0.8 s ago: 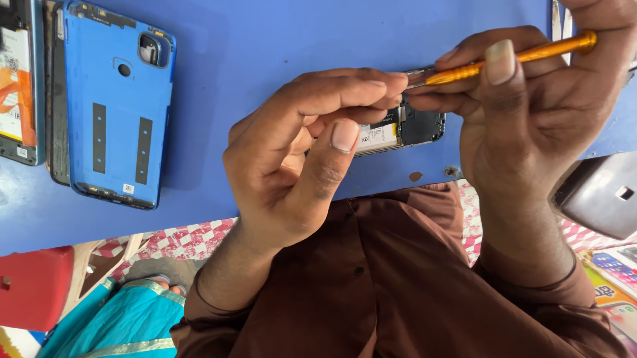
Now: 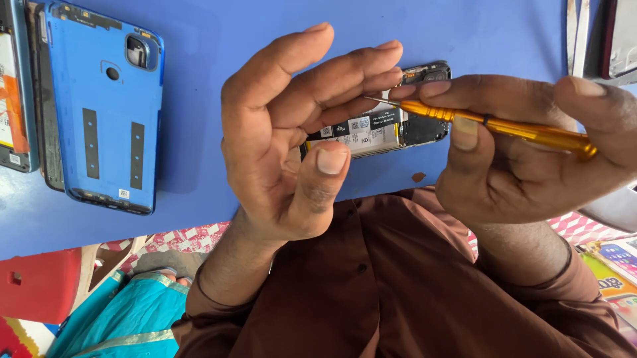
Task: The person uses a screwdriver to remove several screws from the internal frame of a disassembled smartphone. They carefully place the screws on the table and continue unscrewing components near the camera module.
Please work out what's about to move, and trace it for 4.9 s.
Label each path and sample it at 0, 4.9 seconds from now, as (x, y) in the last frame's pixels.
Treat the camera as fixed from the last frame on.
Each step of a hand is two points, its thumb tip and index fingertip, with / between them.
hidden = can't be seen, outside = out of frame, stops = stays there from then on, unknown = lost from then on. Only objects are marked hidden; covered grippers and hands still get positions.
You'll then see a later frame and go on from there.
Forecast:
left hand: (332, 138)/(304, 38) (327, 83)/(301, 51)

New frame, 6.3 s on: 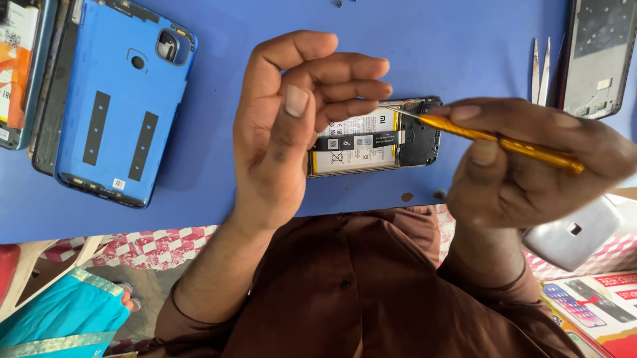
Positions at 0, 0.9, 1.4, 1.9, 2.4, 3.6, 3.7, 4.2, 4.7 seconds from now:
orange precision screwdriver: (490, 138) (487, 99) (493, 98) (468, 65) (409, 26) (395, 31) (398, 31) (488, 95) (508, 136)
tiny black screw: hidden hidden hidden (344, 59) (344, 59) (351, 52) (352, 52) (378, 99) (410, 158)
left hand: (297, 95)/(325, 57) (337, 142)/(334, 74) (306, 87)/(332, 62) (279, 123)/(265, 108) (290, 135)/(280, 121) (291, 136)/(279, 122) (291, 137)/(278, 123) (367, 152)/(335, 120) (399, 173)/(387, 150)
right hand: (489, 115)/(480, 94) (485, 94)/(521, 70) (495, 87)/(559, 63) (466, 52)/(519, 26) (436, 10)/outside (422, 14)/(431, 0) (427, 13)/(436, 1) (489, 68)/(493, 60) (516, 112)/(510, 106)

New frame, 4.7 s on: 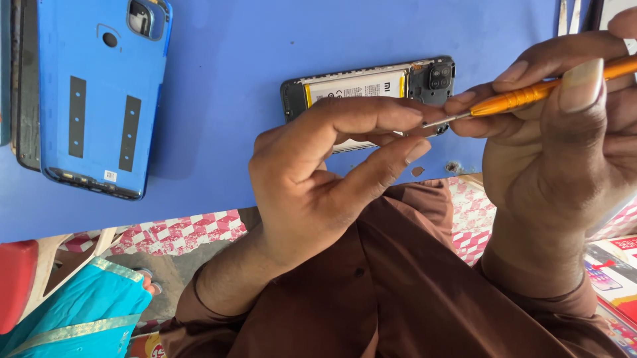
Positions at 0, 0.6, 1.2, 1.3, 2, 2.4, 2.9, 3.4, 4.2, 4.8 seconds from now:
orange precision screwdriver: (542, 92) (546, 101) (549, 108) (547, 112) (552, 129) (549, 140) (548, 132) (563, 120) (597, 99) (553, 124)
tiny black screw: (423, 126) (430, 136) (430, 141) (427, 141) (422, 132) (420, 134) (418, 149) (440, 148) (483, 103) (446, 111)
left hand: (412, 144)/(398, 117) (416, 147)/(413, 125) (415, 154)/(415, 135) (416, 153)/(414, 137) (422, 142)/(415, 128) (423, 140)/(417, 130) (440, 154)/(433, 129) (450, 166)/(433, 122) (366, 165)/(327, 72) (388, 143)/(329, 54)
right hand: (555, 59)/(545, 54) (566, 70)/(547, 69) (576, 75)/(545, 80) (577, 75)/(546, 81) (595, 106)/(550, 111) (596, 119)/(545, 122) (601, 119)/(541, 123) (631, 105)/(621, 64) (628, 99)/outside (552, 120)/(569, 103)

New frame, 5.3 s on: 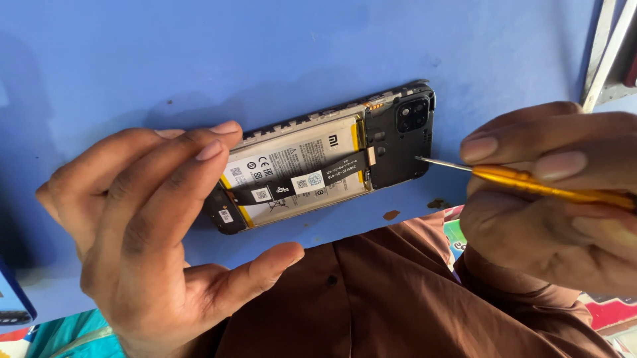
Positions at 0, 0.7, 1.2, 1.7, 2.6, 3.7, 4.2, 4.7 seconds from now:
orange precision screwdriver: (552, 190) (566, 161) (546, 168) (516, 173) (505, 168) (500, 162) (476, 188) (469, 193)
tiny black screw: (418, 158) (441, 150) (426, 147) (403, 140) (395, 127) hidden hidden hidden
black flex ribbon cable: (330, 173) (342, 165) (333, 165) (311, 147) (296, 167) (300, 168) (295, 171) (290, 170)
left hand: (304, 232)/(212, 148) (326, 177)/(333, 173) (319, 177)/(313, 180) (306, 179)/(315, 168) (310, 198)/(295, 194) (304, 203)/(288, 206) (290, 203)/(271, 209) (282, 204)/(265, 209)
right hand: (556, 177)/(561, 142) (617, 179)/(578, 109) (587, 178)/(535, 129) (516, 152)/(495, 126) (470, 168)/(476, 124) (450, 163)/(472, 126) (418, 171)/(451, 157) (400, 171)/(429, 150)

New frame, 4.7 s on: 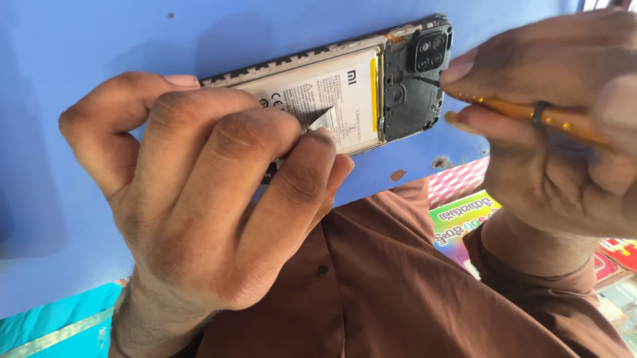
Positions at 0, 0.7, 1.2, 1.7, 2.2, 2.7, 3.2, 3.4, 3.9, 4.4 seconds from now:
orange precision screwdriver: (532, 113) (544, 112) (538, 110) (545, 94) (519, 111) (530, 113) (453, 119) (428, 130) (456, 81) hidden
black flex ribbon cable: (318, 118) (320, 118) (321, 115) (319, 117) (333, 122) (332, 125) (324, 129) stops
left hand: (325, 141)/(307, 145) (309, 149)/(299, 152) (307, 148)/(299, 145) (309, 157)/(299, 149) (305, 166)/(301, 155) (317, 164)/(303, 154) (312, 166)/(291, 160) (317, 165)/(289, 159) (317, 167)/(291, 157) (326, 168)/(293, 149)
right hand: (448, 106)/(487, 73) (422, 114)/(488, 81) (430, 94)/(467, 81) (452, 81)/(517, 67) (458, 92)/(590, 59) (455, 103)/(595, 48) (489, 151)/(504, 134) (449, 165)/(483, 144) (459, 119)/(503, 89) (486, 126)/(509, 100)

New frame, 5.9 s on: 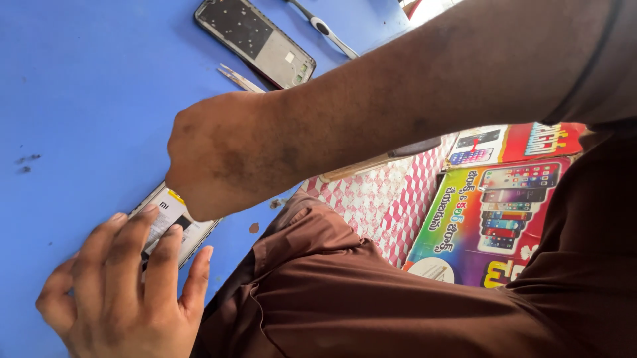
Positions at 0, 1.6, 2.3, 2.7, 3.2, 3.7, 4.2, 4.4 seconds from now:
orange precision screwdriver: hidden hidden (130, 88) (126, 95) (141, 99) (191, 99) (278, 125) (293, 130)
tiny black screw: hidden hidden (94, 154) (94, 154) (105, 153) (154, 161) (235, 199) (249, 202)
black flex ribbon cable: (179, 225) (172, 229) (169, 221) (169, 217) stops
left hand: (204, 243)/(166, 236) (192, 255)/(159, 236) (178, 241)/(157, 235) (178, 241)/(154, 231) (176, 235)/(152, 228) (140, 230)/(93, 214) (197, 208)/(176, 193) (214, 218)/(202, 201)
right hand: (234, 178)/(237, 175) (190, 79)/(184, 85) (117, 92)/(121, 102) (125, 101)/(114, 102) (143, 104)/(131, 103) (204, 94)/(188, 82) (291, 113)/(272, 106) (308, 117)/(287, 112)

